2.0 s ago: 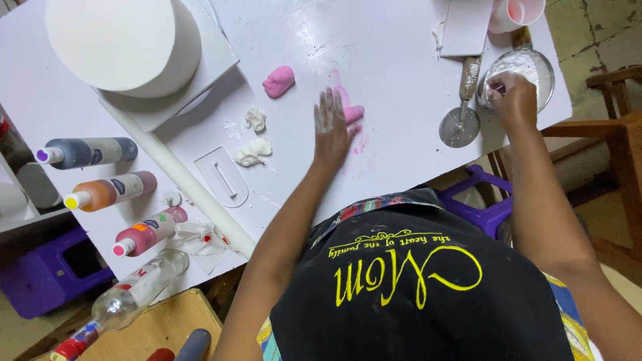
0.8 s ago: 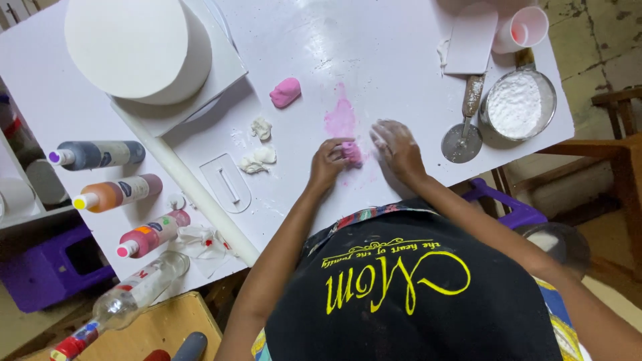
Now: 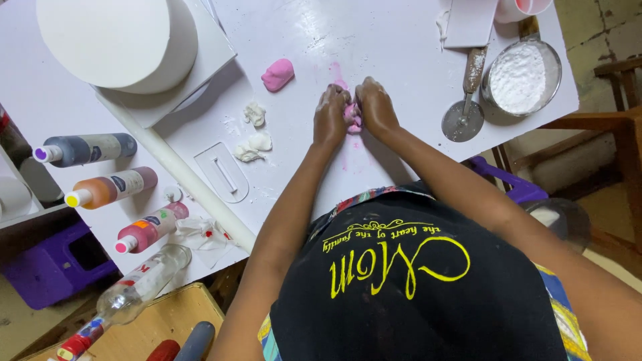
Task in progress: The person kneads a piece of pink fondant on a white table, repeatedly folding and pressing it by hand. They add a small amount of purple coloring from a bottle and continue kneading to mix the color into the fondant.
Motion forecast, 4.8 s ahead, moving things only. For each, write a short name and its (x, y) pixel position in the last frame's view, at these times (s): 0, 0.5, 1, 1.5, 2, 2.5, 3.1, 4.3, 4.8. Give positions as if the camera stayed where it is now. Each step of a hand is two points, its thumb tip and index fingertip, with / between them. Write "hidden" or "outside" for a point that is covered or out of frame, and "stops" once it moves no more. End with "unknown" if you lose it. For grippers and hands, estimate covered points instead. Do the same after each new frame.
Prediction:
pink-lilac fondant piece: (352, 116) (353, 141) (350, 128) (352, 128) (339, 148) (341, 140) (339, 127) (342, 135) (353, 136)
left hand: (353, 115)/(346, 98) (344, 143)/(348, 126) (336, 144)/(345, 127) (356, 138)/(348, 124) (344, 160)/(337, 138) (334, 154)/(338, 140) (335, 128)/(335, 99) (342, 141)/(336, 128) (341, 155)/(346, 144)
right hand: (361, 88)/(358, 97) (361, 139)/(363, 132) (366, 132)/(356, 122) (359, 115)/(360, 116) (347, 151)/(346, 147) (357, 150)/(345, 140) (350, 113)/(346, 106) (348, 131)/(351, 131) (371, 150)/(366, 140)

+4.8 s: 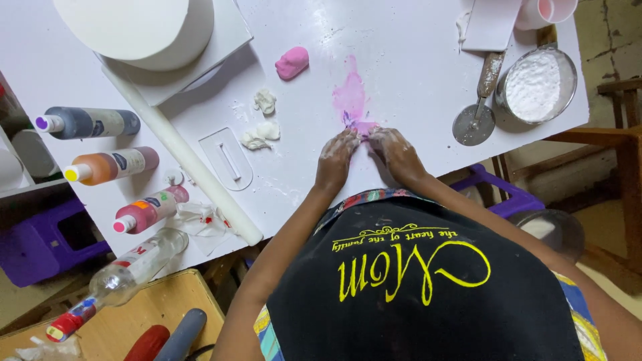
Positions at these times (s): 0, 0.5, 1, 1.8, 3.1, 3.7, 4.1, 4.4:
pink-lilac fondant piece: (364, 130) (363, 127) (372, 125) (381, 138) (276, 172) (308, 140) (353, 124) (362, 121)
left hand: (351, 148)/(357, 138) (355, 130)/(360, 109) (344, 143)/(309, 114) (375, 157)/(372, 121) (284, 173)/(272, 165) (320, 143)/(305, 132) (357, 133)/(345, 112) (353, 124)/(355, 113)
right hand: (382, 145)/(377, 135) (375, 124)/(364, 108) (368, 134)/(373, 117) (378, 146)/(378, 126) (319, 113)/(307, 85) (344, 72)/(360, 28) (361, 128)/(356, 119) (362, 119)/(366, 115)

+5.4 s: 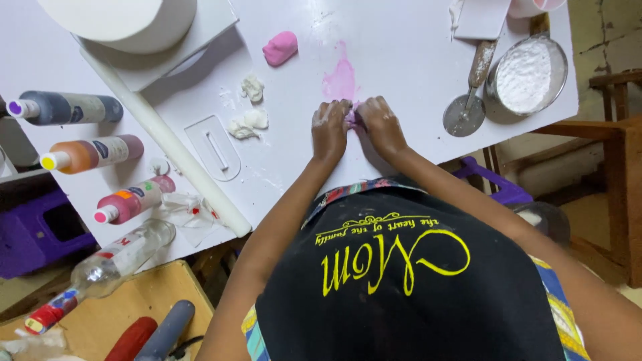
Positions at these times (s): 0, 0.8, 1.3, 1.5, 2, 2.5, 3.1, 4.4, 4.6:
pink-lilac fondant piece: (352, 118) (361, 99) (351, 124) (346, 121) (349, 133) (345, 93) (346, 85) (282, 127) (315, 125)
left hand: (348, 119)/(347, 105) (352, 111)/(352, 87) (346, 135)/(338, 110) (351, 129)/(344, 111) (337, 145)/(343, 134) (339, 98)/(340, 89) (343, 87)/(341, 76) (293, 128)/(266, 123) (328, 128)/(311, 112)
right hand: (351, 126)/(360, 117) (365, 106)/(365, 88) (353, 130)/(354, 118) (353, 112)/(358, 114) (364, 141)/(357, 134) (358, 82)/(355, 76) (362, 75)/(365, 82) (318, 156)/(307, 136) (330, 105)/(321, 96)

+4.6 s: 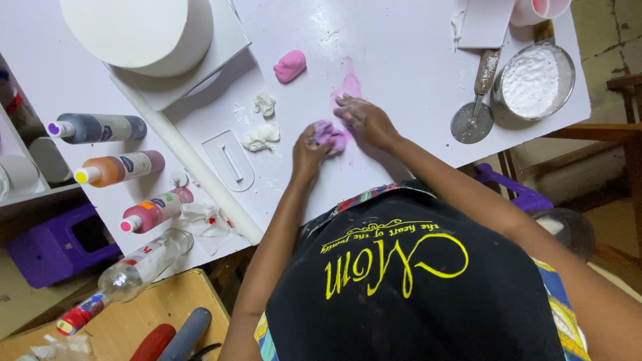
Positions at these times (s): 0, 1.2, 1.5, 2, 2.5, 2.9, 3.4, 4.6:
pink-lilac fondant piece: (328, 136) (356, 130) (355, 130) (364, 136) (360, 133) (359, 142) (358, 130) (365, 121)
left hand: (341, 139)/(324, 124) (350, 152)/(355, 138) (352, 129)/(349, 109) (371, 174)/(369, 151) (361, 140)/(354, 118) (363, 155)/(353, 137) (349, 135)/(353, 117) (365, 133)/(355, 115)
right hand: (342, 117)/(333, 109) (373, 150)/(363, 139) (358, 118)/(362, 119) (390, 161)/(377, 144) (367, 126)/(366, 126) (364, 146)/(369, 145) (370, 126)/(360, 115) (369, 121)/(371, 110)

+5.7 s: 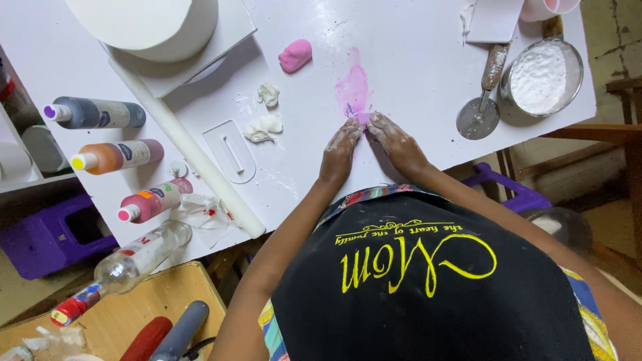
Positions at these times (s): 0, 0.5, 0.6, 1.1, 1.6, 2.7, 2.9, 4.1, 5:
pink-lilac fondant piece: (362, 120) (362, 105) (363, 120) (367, 117) (365, 136) (361, 106) (366, 122) (310, 128) (364, 117)
left hand: (354, 138)/(359, 129) (356, 99)/(362, 79) (355, 127)/(362, 105) (370, 130)/(359, 104) (367, 153)/(360, 127) (359, 101)/(361, 70) (357, 137)/(362, 116) (317, 122)/(310, 116) (371, 129)/(364, 112)
right hand: (382, 137)/(373, 126) (373, 89)/(365, 78) (373, 121)/(364, 104) (371, 112)/(374, 102) (363, 146)/(366, 125) (376, 91)/(370, 69) (380, 129)/(372, 116) (359, 134)/(365, 101) (367, 108)/(363, 109)

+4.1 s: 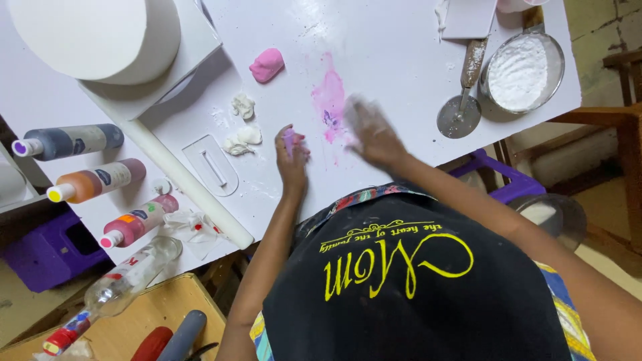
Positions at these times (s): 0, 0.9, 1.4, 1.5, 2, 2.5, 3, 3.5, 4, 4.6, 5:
pink-lilac fondant piece: (292, 141) (346, 126) (337, 137) (335, 125) (343, 136) (345, 130) (316, 111) (334, 133) (341, 115) (332, 120) (332, 111)
left hand: (298, 136)/(292, 128) (355, 137)/(347, 120) (342, 143)/(333, 125) (339, 128)/(330, 111) (336, 133)/(337, 137) (340, 153)/(343, 132) (324, 130)/(310, 111) (328, 136)/(324, 115) (343, 126)/(335, 110) (333, 124)/(325, 103) (319, 124)/(324, 112)
right hand: (341, 146)/(345, 111) (347, 119)/(344, 119) (339, 127)/(345, 127) (335, 103)/(342, 106) (349, 139)/(353, 131) (358, 146)/(351, 135) (342, 138)/(331, 117) (330, 140)/(338, 126) (347, 111)/(348, 103) (333, 104)/(338, 107) (348, 119)/(340, 106)

